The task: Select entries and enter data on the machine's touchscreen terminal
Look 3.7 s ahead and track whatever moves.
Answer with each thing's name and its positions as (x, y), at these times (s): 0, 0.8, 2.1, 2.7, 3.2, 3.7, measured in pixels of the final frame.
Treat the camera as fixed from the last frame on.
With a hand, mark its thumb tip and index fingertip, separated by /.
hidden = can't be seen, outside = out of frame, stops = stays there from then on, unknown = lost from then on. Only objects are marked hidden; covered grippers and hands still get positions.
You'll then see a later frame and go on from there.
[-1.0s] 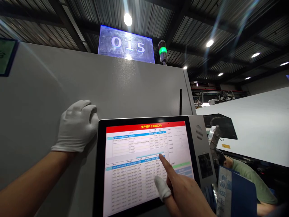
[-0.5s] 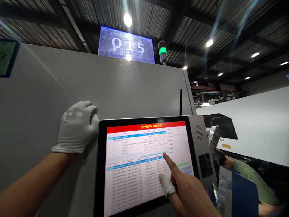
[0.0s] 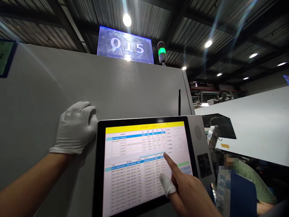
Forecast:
right hand: (168, 179)/(166, 154) (169, 180)/(166, 161) (179, 188)/(170, 168) (177, 181)/(170, 161) (177, 184)/(170, 162) (178, 184)/(170, 162)

